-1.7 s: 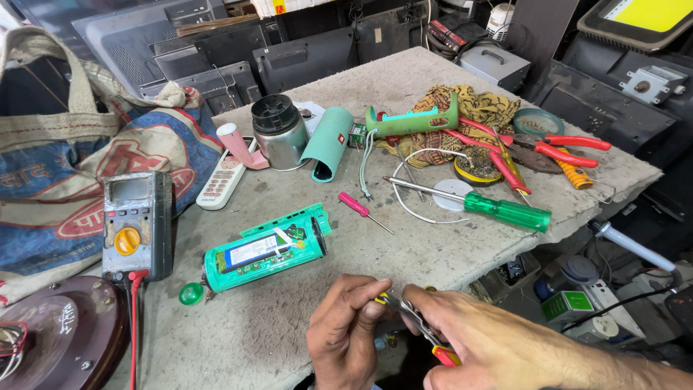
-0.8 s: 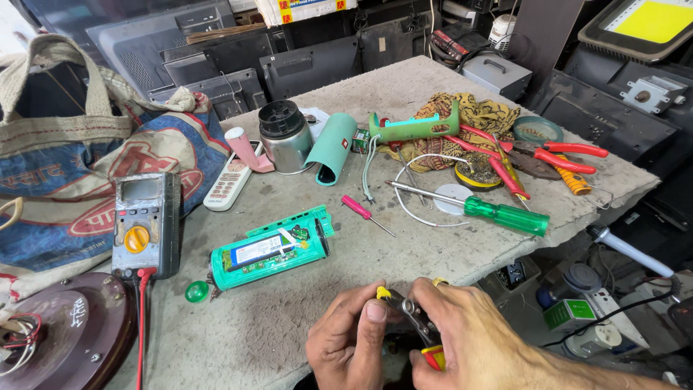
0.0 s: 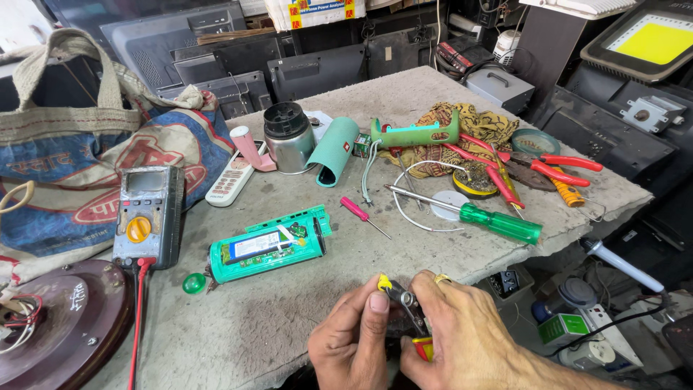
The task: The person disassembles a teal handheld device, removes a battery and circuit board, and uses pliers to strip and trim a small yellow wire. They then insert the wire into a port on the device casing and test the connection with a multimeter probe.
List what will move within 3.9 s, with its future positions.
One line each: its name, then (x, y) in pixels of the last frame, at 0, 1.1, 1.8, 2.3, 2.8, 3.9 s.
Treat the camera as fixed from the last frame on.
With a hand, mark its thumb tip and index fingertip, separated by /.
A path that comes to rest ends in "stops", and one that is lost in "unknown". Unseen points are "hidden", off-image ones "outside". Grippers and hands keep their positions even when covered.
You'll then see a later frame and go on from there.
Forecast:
wire cutter pliers with red and yellow handles: (418, 327) (427, 332) (457, 313) (478, 286) (449, 292) (425, 305)
small yellow connector plug: (383, 283) (385, 282) (389, 280) (375, 269) (380, 260) (366, 263)
left hand: (381, 298)/(380, 279) (382, 293)/(388, 279) (377, 288)/(393, 279) (372, 280)/(381, 265) (376, 270)/(383, 255) (356, 270)/(373, 261)
right hand: (412, 345)/(417, 296) (419, 366)/(405, 310) (480, 307)/(444, 329) (458, 311)/(463, 273) (434, 310)/(435, 251) (414, 326)/(414, 269)

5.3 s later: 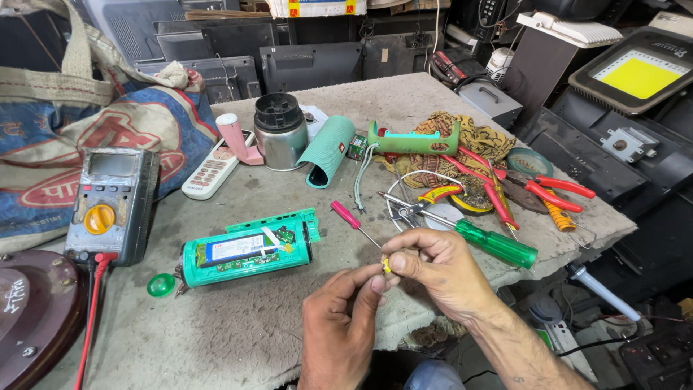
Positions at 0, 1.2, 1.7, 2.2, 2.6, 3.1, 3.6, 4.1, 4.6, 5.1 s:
left hand: (382, 281)/(383, 268) (378, 284)/(382, 253) (386, 281)/(383, 262) (384, 275)/(384, 266) (379, 275)/(380, 263) (374, 273)/(377, 267) (377, 285)/(380, 278) (381, 289)/(375, 278) (385, 294)/(379, 278) (385, 301)/(382, 266)
right hand: (395, 261)/(387, 250) (398, 270)/(391, 260) (398, 274)/(408, 264) (397, 274)/(406, 261) (396, 278)/(402, 265) (390, 279)/(397, 268) (393, 286)/(396, 271) (388, 280)/(394, 271) (392, 290)/(398, 281) (397, 285)/(400, 274)

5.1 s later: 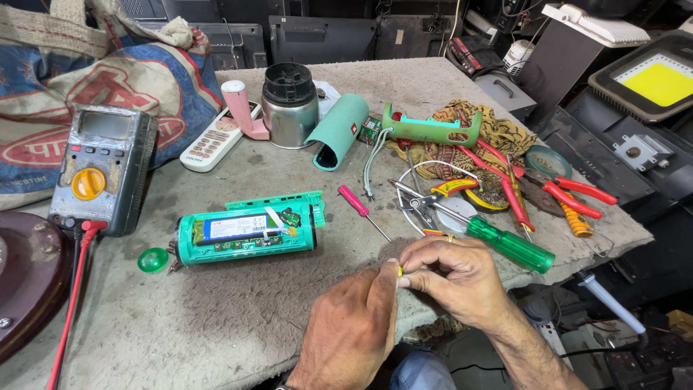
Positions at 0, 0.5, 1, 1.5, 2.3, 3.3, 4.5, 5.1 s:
small yellow connector plug: (400, 271) (394, 268) (389, 271) (384, 267) (377, 262) (381, 259) (390, 246) (387, 255)
left hand: (391, 296)/(391, 260) (387, 291)/(387, 257) (389, 287)/(384, 269) (389, 286)/(380, 276) (377, 271)/(375, 271) (376, 267)/(377, 255) (382, 267)/(379, 240) (374, 254)/(379, 240)
right hand: (403, 280)/(408, 269) (396, 275)/(400, 261) (391, 280)/(395, 264) (388, 276)/(396, 263) (382, 272)/(386, 258) (395, 268)/(392, 257) (405, 244)/(398, 230) (405, 251)/(405, 232)

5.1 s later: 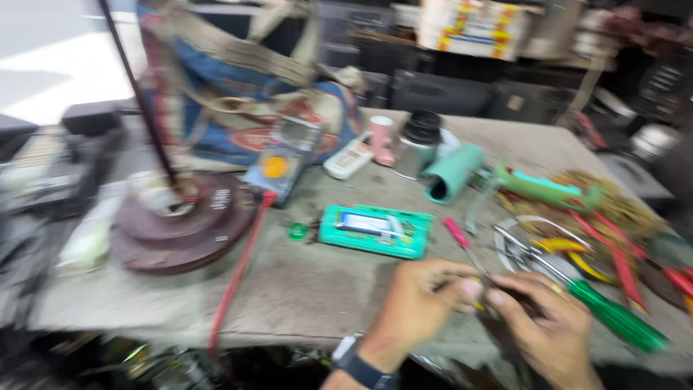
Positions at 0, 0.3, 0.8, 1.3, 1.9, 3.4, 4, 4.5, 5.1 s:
wire cutter pliers with red and yellow handles: (536, 265) (536, 265) (536, 265) (554, 336) (498, 330) (493, 341) (488, 351) (490, 358) (484, 352)
small yellow connector plug: (482, 292) (461, 291) (455, 282) (450, 285) (445, 288) (446, 298) (440, 300) (444, 308) (435, 305)
left hand: (473, 286)/(478, 276) (452, 285)/(460, 280) (445, 277)/(455, 275) (439, 279)/(448, 276) (434, 280)/(445, 282) (438, 298)/(444, 293) (433, 298)/(439, 295) (436, 309)/(441, 305) (427, 303)/(434, 299)
right hand: (500, 295)/(503, 278) (553, 297)/(587, 260) (539, 337)/(553, 235) (554, 382)/(569, 280) (509, 369)/(498, 287) (502, 382)/(478, 305) outside/(465, 319) outside/(467, 318) outside/(469, 309)

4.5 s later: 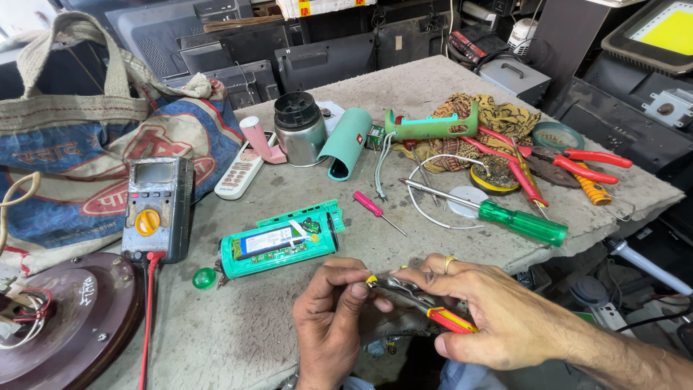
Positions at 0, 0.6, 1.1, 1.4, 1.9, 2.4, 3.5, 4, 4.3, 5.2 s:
wire cutter pliers with red and yellow handles: (429, 305) (425, 298) (441, 298) (441, 304) (444, 297) (435, 302) (422, 319) (445, 227) (425, 205) (425, 205)
small yellow connector plug: (371, 281) (364, 280) (378, 286) (377, 286) (383, 272) (371, 275) (376, 270) (364, 269) (373, 272) (393, 277)
left hand: (364, 285)/(368, 279) (356, 283)/(362, 274) (370, 291)/(376, 281) (369, 290)/(376, 281) (374, 287)/(378, 263) (371, 283)/(376, 266) (380, 282)/(377, 257) (359, 276)/(380, 267) (369, 279)/(389, 271) (394, 282)/(390, 271)
right hand: (449, 353)/(395, 280) (440, 338)/(395, 270) (462, 338)/(401, 278) (463, 338)/(419, 293) (462, 353)/(404, 276) (452, 338)/(403, 278) (425, 366)/(394, 320) (438, 266)/(440, 192) (423, 257)/(428, 202) (405, 278)/(406, 264)

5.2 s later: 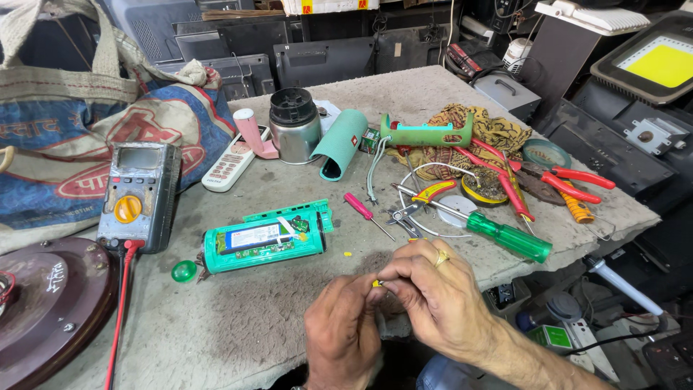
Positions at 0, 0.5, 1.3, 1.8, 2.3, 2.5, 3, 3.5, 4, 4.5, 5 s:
small yellow connector plug: (377, 283) (377, 274) (385, 281) (363, 260) (352, 257) (351, 256) (351, 253) (353, 253) (359, 260) stops
small pink screwdriver: (367, 214) (367, 214) (367, 214) (360, 206) (407, 197) (422, 239) (381, 260) (371, 258) (369, 261) stops
left hand: (377, 287)/(375, 276) (376, 287)/(372, 258) (381, 291)/(381, 267) (351, 262)/(369, 250) (343, 258)/(358, 241) (343, 260)/(356, 242) (341, 257)/(357, 245) (343, 257)/(359, 246) (348, 260)/(366, 253) stops
right hand: (389, 284)/(391, 270) (388, 276)/(391, 263) (398, 285)/(392, 272) (366, 212)/(369, 193) (409, 203)/(407, 178) (429, 247)/(427, 226) (402, 275)/(383, 254) (397, 275)/(373, 252) stops

